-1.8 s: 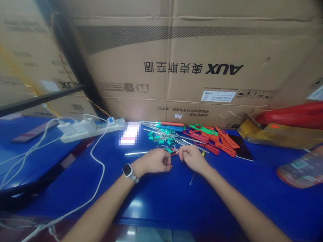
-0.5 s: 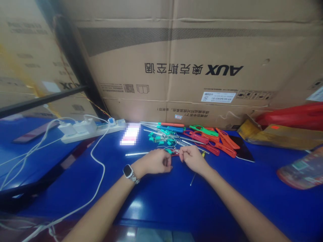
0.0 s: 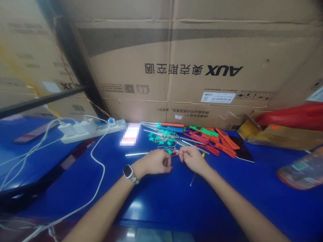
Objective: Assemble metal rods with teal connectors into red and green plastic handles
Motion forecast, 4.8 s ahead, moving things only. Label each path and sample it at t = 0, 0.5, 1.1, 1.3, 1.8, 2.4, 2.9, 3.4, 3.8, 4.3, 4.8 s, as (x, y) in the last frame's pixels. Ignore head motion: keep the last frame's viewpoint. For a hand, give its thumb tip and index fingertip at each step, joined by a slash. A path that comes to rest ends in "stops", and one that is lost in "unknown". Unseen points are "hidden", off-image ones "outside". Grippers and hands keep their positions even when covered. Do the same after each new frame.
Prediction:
silver metal rod: (141, 154) (141, 154) (141, 154) (141, 154) (141, 154) (141, 154) (141, 154) (141, 154) (141, 154) (141, 154) (129, 154)
left hand: (170, 170)/(168, 170) (170, 170)/(168, 169) (171, 170)/(168, 169) (170, 170)/(168, 169) (167, 163)/(165, 163) (159, 153)/(160, 151) (155, 155)/(160, 150) (159, 151)/(161, 148) (160, 152)/(162, 149) (161, 150)/(160, 146) (155, 154)/(161, 150)
right hand: (185, 157)/(182, 162) (185, 157)/(182, 162) (185, 157)/(181, 161) (185, 157)/(182, 162) (186, 157)/(182, 161) (185, 157)/(181, 161) (185, 157)/(181, 162) (185, 157)/(181, 161) (185, 157)/(181, 162) (185, 157)/(181, 161) (185, 156)/(177, 156)

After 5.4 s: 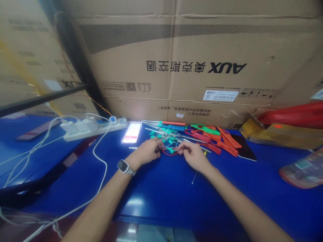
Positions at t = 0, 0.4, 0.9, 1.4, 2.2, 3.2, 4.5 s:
left hand: (156, 152)/(163, 150) (157, 152)/(162, 150) (156, 152)/(162, 150) (162, 143)/(165, 144) (162, 145)/(166, 144) (162, 149)/(164, 149) (164, 148)/(164, 152)
right hand: (185, 152)/(178, 152) (183, 150)/(179, 150) (175, 156)/(174, 150) (176, 155)/(175, 151) (176, 155)/(174, 151) (177, 154)/(174, 148) (179, 153)/(178, 153)

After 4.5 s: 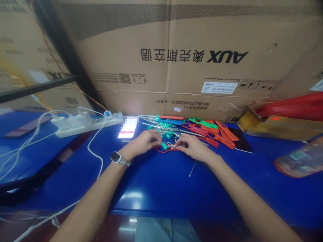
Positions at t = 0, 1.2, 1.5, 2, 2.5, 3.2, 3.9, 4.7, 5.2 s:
red plastic handle with teal insert and wire: (172, 148) (168, 148) (169, 148) (171, 146) (172, 146) (169, 147) (167, 147) (164, 148) (165, 149)
silver metal rod: (130, 141) (131, 140) (132, 141) (133, 141) (137, 143) (137, 143) (135, 141) hidden hidden
left hand: (161, 143)/(161, 146) (157, 146)/(162, 147) (161, 152)/(162, 149) (162, 150)/(164, 142) (168, 148)/(168, 141) (166, 148)/(168, 142) (158, 145)/(160, 144) (157, 142)/(159, 146) (157, 145)/(160, 147)
right hand: (176, 147)/(176, 147) (166, 148)/(164, 147) (166, 149)/(164, 148) (177, 145)/(174, 144) (177, 145)/(174, 146) (169, 143)/(168, 142) (170, 143)/(169, 145) (164, 143)/(163, 146) (165, 145)/(165, 148)

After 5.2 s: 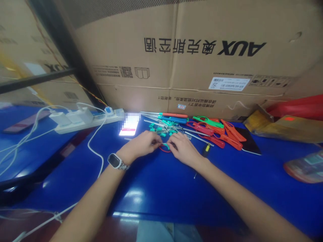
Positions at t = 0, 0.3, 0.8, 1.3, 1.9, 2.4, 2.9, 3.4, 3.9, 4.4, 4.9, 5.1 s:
left hand: (160, 144)/(163, 146) (161, 143)/(161, 144) (158, 142)/(160, 143) (151, 148)/(153, 146) (156, 147)/(157, 147) (156, 147)/(156, 145) (159, 147)/(160, 134) (160, 147)/(160, 138) (158, 148)/(157, 144) (158, 147)/(160, 145) (154, 148)/(156, 147) (155, 148)/(157, 147)
right hand: (168, 144)/(168, 147) (169, 143)/(169, 146) (169, 143)/(169, 146) (167, 143)/(167, 145) (161, 145)/(161, 146) (161, 147)/(163, 147) (161, 147)/(163, 148) (165, 151)/(162, 151) (167, 148)/(167, 144) (166, 145)/(168, 144) (166, 141)/(162, 142) (165, 142)/(163, 144)

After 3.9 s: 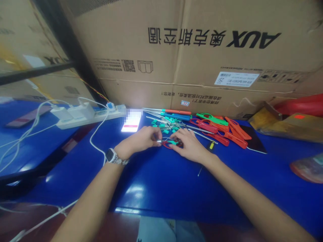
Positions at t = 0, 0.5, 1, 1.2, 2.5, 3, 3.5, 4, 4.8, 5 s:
left hand: (160, 145)/(160, 141) (160, 144)/(163, 142) (156, 145)/(159, 144) (157, 145)/(159, 144) (160, 145)/(162, 144) (161, 140)/(162, 142) (163, 141)/(166, 137) (167, 141)/(169, 136) (165, 140)/(166, 142) (168, 141)/(167, 142)
right hand: (170, 146)/(170, 141) (170, 143)/(171, 142) (169, 138)/(165, 139) (169, 139)/(166, 141) (172, 139)/(167, 140) (174, 139)/(172, 141) (173, 141)/(168, 142) (172, 142)/(166, 135) (171, 140)/(169, 137) (173, 140)/(170, 134)

